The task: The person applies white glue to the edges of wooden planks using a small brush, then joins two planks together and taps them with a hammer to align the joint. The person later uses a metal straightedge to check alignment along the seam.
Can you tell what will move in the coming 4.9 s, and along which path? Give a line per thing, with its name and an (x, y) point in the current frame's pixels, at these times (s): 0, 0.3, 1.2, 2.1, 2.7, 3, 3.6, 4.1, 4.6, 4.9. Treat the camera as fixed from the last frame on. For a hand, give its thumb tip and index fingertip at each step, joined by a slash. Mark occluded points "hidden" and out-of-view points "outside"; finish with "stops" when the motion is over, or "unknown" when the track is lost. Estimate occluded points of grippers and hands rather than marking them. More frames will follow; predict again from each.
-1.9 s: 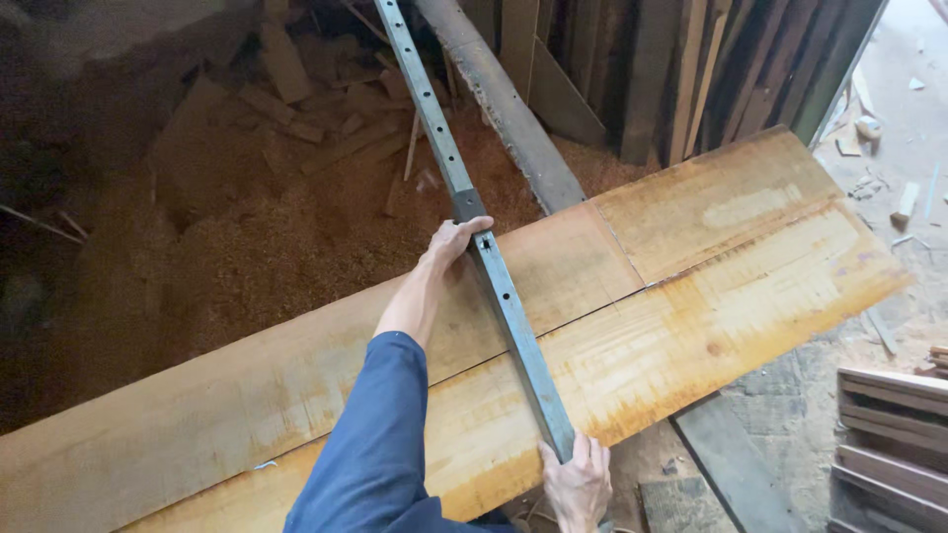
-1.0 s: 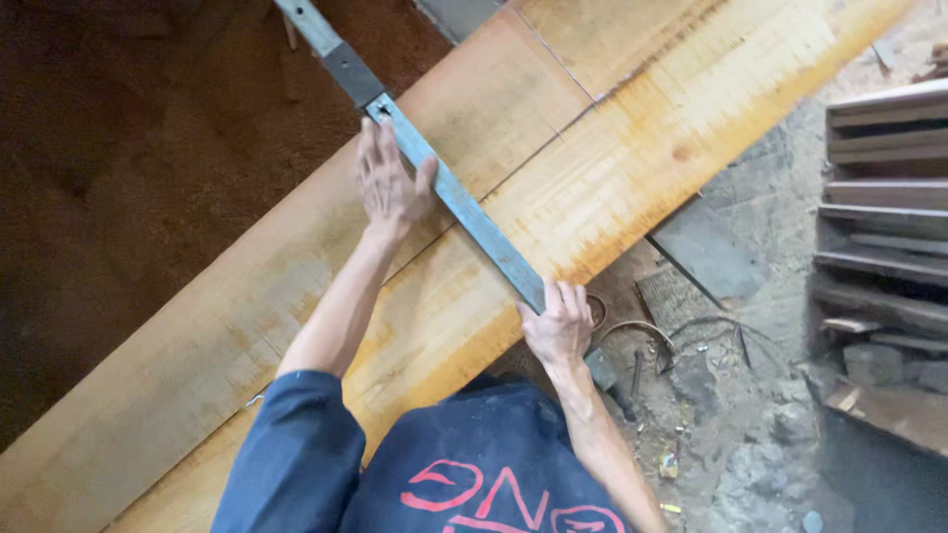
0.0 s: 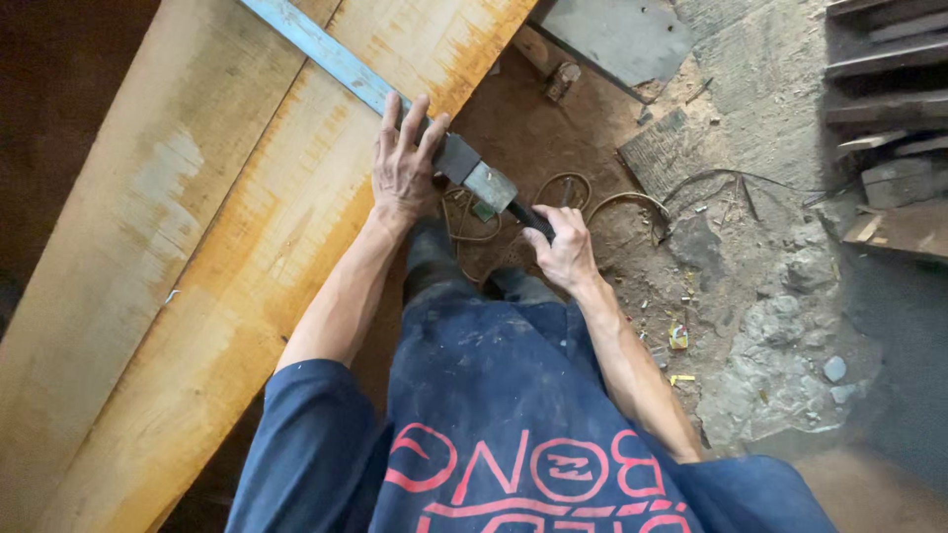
long metal bar clamp: (344, 65) (346, 73) (394, 92) (394, 92) (394, 92) hidden hidden hidden hidden hidden
left hand: (438, 172)/(443, 119) (435, 157)/(437, 119) (332, 339)/(322, 334) (488, 478)/(489, 480) (386, 504)/(389, 502) (387, 505)/(392, 504) (436, 508)/(446, 499) (434, 492)/(449, 482) outside outside
right hand: (528, 234)/(536, 211) (525, 245)/(543, 213) (500, 339)/(510, 341) (447, 345)/(453, 335) (385, 408)/(382, 390) (363, 421)/(362, 404) (300, 474)/(296, 464) outside/(320, 532) outside outside

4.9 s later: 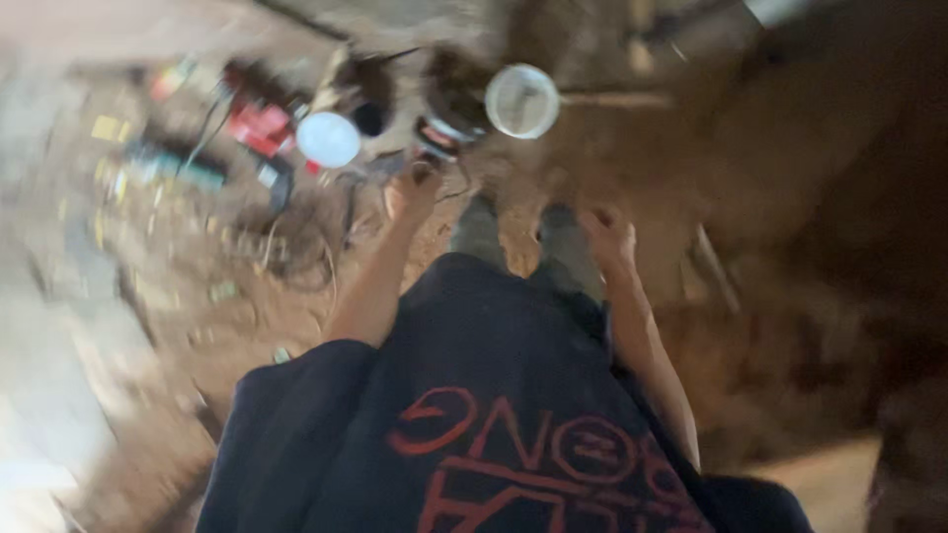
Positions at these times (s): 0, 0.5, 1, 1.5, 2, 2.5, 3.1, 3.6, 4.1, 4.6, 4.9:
left hand: (438, 176)/(430, 170) (471, 327)/(469, 336) (450, 246)/(442, 258) (495, 259)/(484, 279) (569, 244)/(561, 258) (596, 306)/(597, 304) (615, 332)/(627, 313) (725, 266)/(734, 238) (567, 427)/(579, 405) (482, 511)/(495, 493) (447, 484)/(458, 483)
right hand: (583, 210)/(586, 212) (624, 182)/(628, 171) (638, 184)/(646, 194) (712, 143)/(715, 148) (778, 82)/(783, 91) (672, 87)/(676, 91) (582, 137)/(586, 136) (475, 187)/(471, 185) (457, 234)/(450, 225) (391, 303)/(387, 292) (331, 338)/(330, 329)

